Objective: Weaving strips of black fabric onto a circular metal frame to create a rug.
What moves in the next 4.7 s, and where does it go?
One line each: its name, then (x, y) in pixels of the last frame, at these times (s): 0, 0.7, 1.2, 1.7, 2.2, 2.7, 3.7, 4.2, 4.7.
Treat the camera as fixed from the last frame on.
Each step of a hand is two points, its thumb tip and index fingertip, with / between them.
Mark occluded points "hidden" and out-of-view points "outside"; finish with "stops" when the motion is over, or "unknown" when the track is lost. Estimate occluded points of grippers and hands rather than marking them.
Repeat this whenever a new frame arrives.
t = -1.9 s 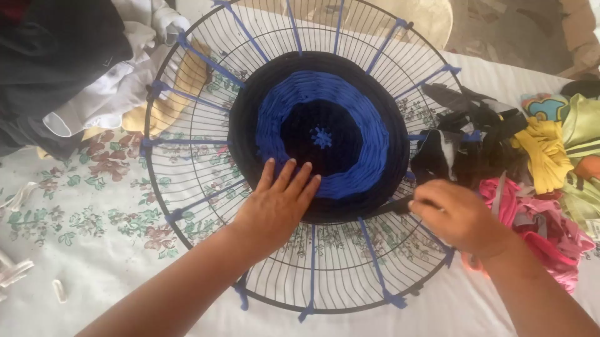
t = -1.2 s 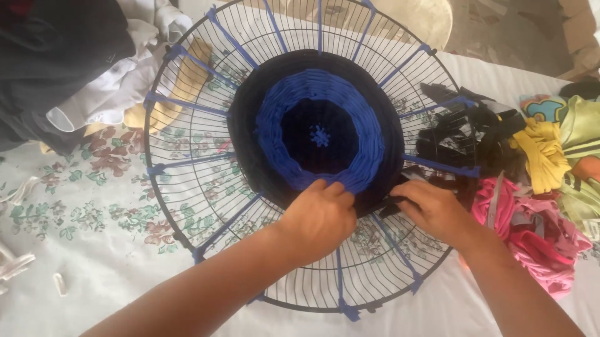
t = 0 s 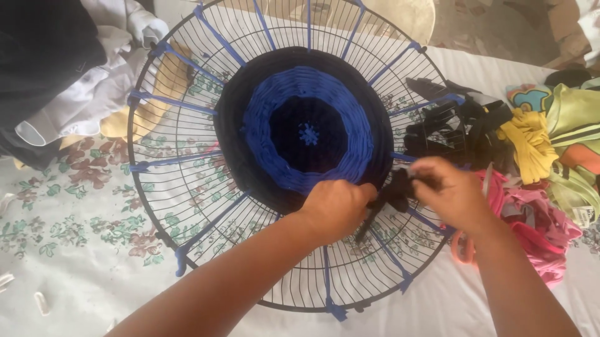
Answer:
circular wire frame with black and blue woven rug: (308, 134) (308, 130) (308, 132) (305, 130) (298, 131) (294, 132) (303, 130) stops
black fabric strip: (395, 191) (402, 172) (381, 238) (367, 221) (388, 183) (386, 184) (407, 182) (391, 181) (389, 197)
left hand: (365, 212)/(365, 203) (355, 217)/(362, 215) (351, 231)/(345, 227) (329, 234)/(323, 235) (309, 232)/(323, 220) (299, 233)/(301, 231) (363, 198)/(374, 189) (368, 177)/(373, 163) (324, 218)/(329, 211)
right hand: (414, 189)/(412, 177) (419, 174)/(421, 158) (389, 222)/(383, 212) (390, 212)/(386, 189) (401, 173)/(400, 161) (396, 190)/(392, 174) (438, 153)/(447, 151) (375, 209)/(372, 192) (377, 216)/(376, 208)

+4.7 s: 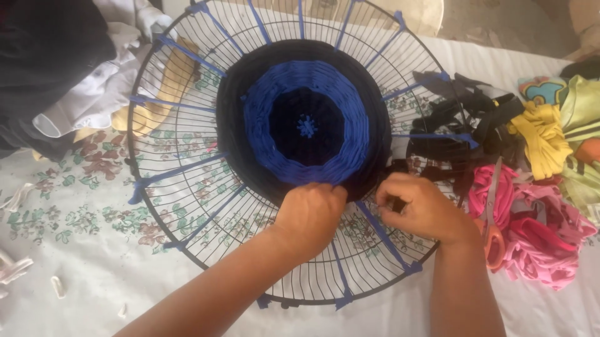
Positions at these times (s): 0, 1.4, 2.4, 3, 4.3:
black fabric strip: (394, 192) (391, 180) (388, 178) (381, 179) (374, 194)
left hand: (327, 214)/(332, 206) (329, 224)/(340, 218) (331, 225)/(343, 221) (286, 200)/(311, 163) (344, 203)/(352, 183)
right hand: (381, 212)/(380, 204) (386, 202)/(369, 203) (386, 186)/(384, 180) (382, 184)/(383, 175) (399, 187)/(391, 181)

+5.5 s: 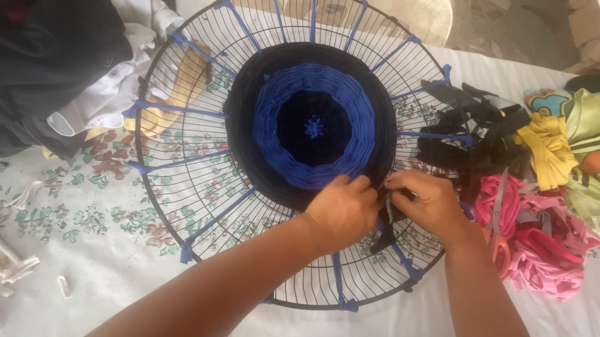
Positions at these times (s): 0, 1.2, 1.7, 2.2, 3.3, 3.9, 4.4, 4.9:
circular wire frame with black and blue woven rug: (314, 127) (321, 129) (319, 129) (322, 129) (321, 129) (322, 131) (324, 129) (334, 135)
black fabric strip: (386, 213) (435, 154) (390, 188) (388, 193) (398, 187) (402, 194) (391, 236) (357, 254)
left hand: (360, 222)/(359, 218) (337, 224)/(334, 220) (335, 229)/(328, 226) (332, 226)/(325, 223) (323, 211)/(352, 175) (358, 212)/(361, 179) (379, 225)/(386, 223) (348, 220)/(353, 223)
right hand: (394, 191)/(392, 180) (485, 120)/(485, 118) (399, 206)/(388, 190) (391, 200)/(392, 197) (407, 189)/(408, 180) (409, 182)/(407, 171) (385, 210)/(382, 203) (365, 230)/(355, 223)

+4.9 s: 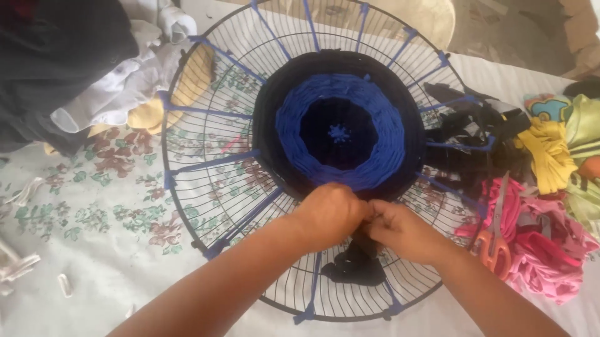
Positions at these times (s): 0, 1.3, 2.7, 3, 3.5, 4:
black fabric strip: (361, 253) (417, 199) (404, 203) (382, 209) (381, 205) (405, 199)
left hand: (352, 218)/(357, 221) (360, 222)/(369, 207) (363, 247)/(363, 241) (348, 251)/(351, 242) (336, 243)/(339, 245) (337, 244)/(332, 245)
right hand: (368, 229)/(358, 222) (451, 187)/(440, 180) (430, 192)/(429, 186) (395, 220)/(389, 208) (395, 222)/(392, 215) (440, 178)/(440, 169)

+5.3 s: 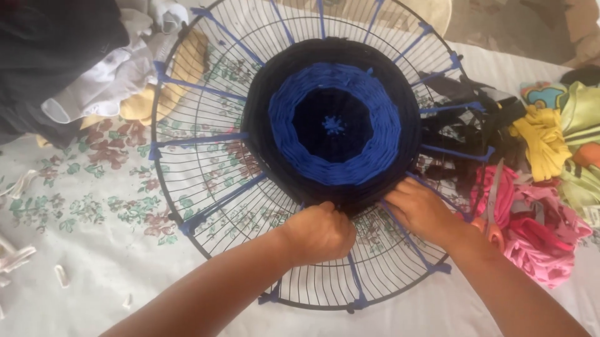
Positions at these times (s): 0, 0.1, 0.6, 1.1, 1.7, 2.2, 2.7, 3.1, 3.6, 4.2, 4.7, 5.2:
black fabric strip: (380, 199) (377, 200) (406, 192) (385, 188) (358, 200) (357, 200) (358, 200) (358, 199) (358, 200) (357, 199) (367, 209) (379, 201)
left hand: (334, 234)/(328, 234) (335, 233)/(328, 234) (342, 210)/(373, 181) (301, 185)/(328, 155) (260, 106)/(233, 120) (245, 107)/(236, 89) (258, 110)/(248, 108) (230, 109)/(220, 98) (251, 112)/(230, 100) (247, 129)/(248, 131) (294, 164)/(296, 161) (352, 211)/(346, 213)
right hand: (382, 212)/(376, 198) (386, 203)/(378, 190) (411, 204)/(404, 187) (392, 196)/(392, 188) (376, 223)/(352, 201) (366, 222)/(348, 201) (365, 220)/(350, 203) (364, 221)/(350, 203) (362, 221)/(349, 204) (359, 220)/(349, 204) (361, 210)/(355, 198) (374, 202)/(369, 190)

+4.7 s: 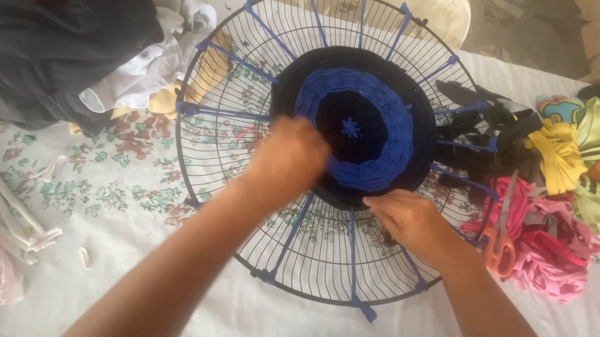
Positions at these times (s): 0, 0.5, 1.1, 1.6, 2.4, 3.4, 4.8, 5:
black fabric strip: (380, 211) (392, 203) (388, 207) (411, 194) (404, 188) (440, 189) (434, 190) (440, 184)
left hand: (310, 163)/(312, 160) (364, 212)/(359, 214) (369, 216)/(365, 211) (385, 217)/(382, 213) (388, 210)/(380, 206) (381, 230)/(373, 228) (311, 188)/(329, 181) (285, 182)/(323, 149)
right hand: (373, 212)/(368, 200) (387, 205)/(382, 192) (387, 209)/(376, 203) (419, 192)/(412, 176) (409, 201)/(412, 171) (474, 188)/(473, 178) (439, 195)/(436, 189) (448, 191)/(446, 183)

